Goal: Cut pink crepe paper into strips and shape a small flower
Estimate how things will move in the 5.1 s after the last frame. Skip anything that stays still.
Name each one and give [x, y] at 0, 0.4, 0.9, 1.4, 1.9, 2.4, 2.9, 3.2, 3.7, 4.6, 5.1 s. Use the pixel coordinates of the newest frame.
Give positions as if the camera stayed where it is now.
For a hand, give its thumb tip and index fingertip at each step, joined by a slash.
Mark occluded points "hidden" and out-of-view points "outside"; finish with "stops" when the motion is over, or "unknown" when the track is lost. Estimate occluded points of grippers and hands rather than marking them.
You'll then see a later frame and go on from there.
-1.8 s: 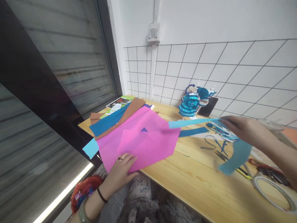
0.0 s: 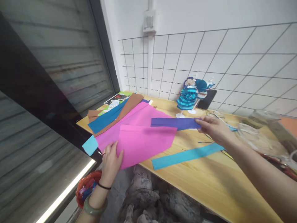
pink crepe paper sheet: [138, 136] [137, 135] [137, 135] [137, 135] [137, 135] [133, 105] [125, 107] [128, 104] [128, 104] [128, 104] [124, 107]
light blue crepe paper strip: [195, 153] [195, 153] [201, 148] [190, 156] [195, 153] [206, 131] [191, 124] [199, 121] stops
short indigo crepe paper strip: [176, 123] [200, 156] [207, 153] [204, 152] [203, 156] [192, 125] [181, 124] [186, 119] [184, 119] [176, 115] [177, 119]
left hand: [123, 150]/[120, 141] [175, 159]/[175, 149] [187, 158]/[190, 154] [181, 156]/[181, 150] [180, 157]/[182, 151] [166, 129]/[172, 121] [148, 124]/[147, 121] [174, 131]/[174, 126] [173, 131]/[175, 131] [170, 124]/[172, 124] [126, 110]/[127, 107]
right hand: [195, 122]/[194, 122] [214, 150]/[213, 151] [213, 148]/[210, 149] [212, 146]/[208, 140] [209, 155]/[208, 155] [197, 127]/[197, 129] [185, 126]/[182, 124] [184, 130]/[179, 128] [181, 114]/[182, 116] [180, 119]/[180, 122] [179, 119]/[180, 122]

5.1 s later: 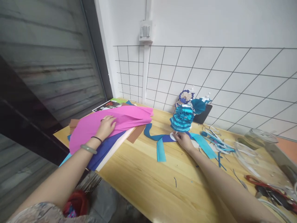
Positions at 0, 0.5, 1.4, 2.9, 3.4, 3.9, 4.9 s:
pink crepe paper sheet: [109, 123] [108, 134] [102, 175] [110, 197] [110, 208] [163, 211] outside
right hand: [174, 135]/[175, 137] [181, 139]/[180, 137] [160, 174]/[157, 173] [161, 187]/[161, 173] [161, 187]/[159, 173] [195, 185]/[193, 173] [184, 198]/[179, 183]

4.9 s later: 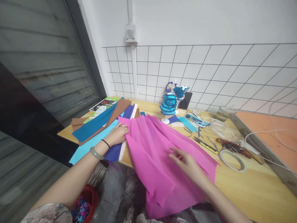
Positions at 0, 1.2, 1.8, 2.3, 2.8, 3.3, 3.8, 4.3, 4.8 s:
pink crepe paper sheet: [165, 158] [146, 144] [146, 146] [145, 150] [147, 150] [144, 150] [153, 146] [150, 149] [149, 148]
right hand: [172, 154]/[169, 149] [140, 153]/[139, 144] [131, 167]/[131, 170] [123, 181]/[122, 183] [130, 172]/[130, 165] [134, 171]/[132, 173] [126, 174]/[131, 157] [113, 179]/[113, 169] [125, 151]/[123, 145]

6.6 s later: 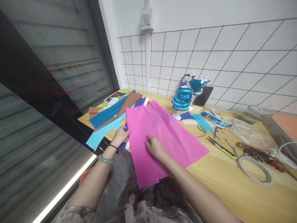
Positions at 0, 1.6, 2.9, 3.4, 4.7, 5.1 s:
pink crepe paper sheet: [161, 139] [166, 138] [162, 139] [165, 137] [151, 144] [150, 141]
right hand: [147, 142]/[145, 140] [164, 139]/[163, 133] [168, 135]/[161, 139] [183, 143]/[185, 136] [158, 149]/[158, 148] [157, 150]/[157, 149]

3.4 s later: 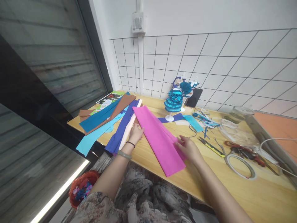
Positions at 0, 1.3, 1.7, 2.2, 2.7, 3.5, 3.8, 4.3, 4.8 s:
pink crepe paper sheet: [159, 139] [145, 146] [144, 144] [142, 144] [142, 145] [143, 146] [136, 141] [140, 142] [164, 138]
left hand: [146, 128]/[142, 126] [146, 135]/[147, 131] [141, 129]/[142, 127] [141, 132]/[135, 129] [132, 136]/[132, 135] [137, 140]/[133, 134] [133, 138]/[133, 136] [127, 136]/[129, 133] [153, 126]/[156, 124]
right hand: [176, 144]/[178, 137] [151, 151]/[152, 150] [151, 152]/[151, 151] [151, 146]/[151, 146] [152, 136]/[152, 135] [151, 136]/[152, 136] [150, 134]/[150, 133] [170, 142]/[171, 138] [196, 155]/[201, 148]

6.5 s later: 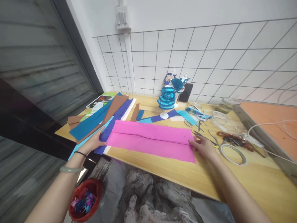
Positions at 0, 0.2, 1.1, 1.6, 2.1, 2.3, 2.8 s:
pink crepe paper sheet: [151, 139] [150, 139] [160, 140] [158, 138] stops
left hand: [107, 141]/[106, 125] [106, 140]/[104, 124] [143, 160]/[146, 148] [134, 150]/[139, 146] [123, 141]/[123, 139] [124, 140]/[122, 136] [122, 139]/[120, 133]
right hand: [190, 141]/[194, 137] [186, 141]/[188, 139] [188, 161]/[184, 149] [198, 156]/[194, 152] [200, 152]/[198, 153] [200, 150]/[198, 153] [199, 149]/[203, 158]

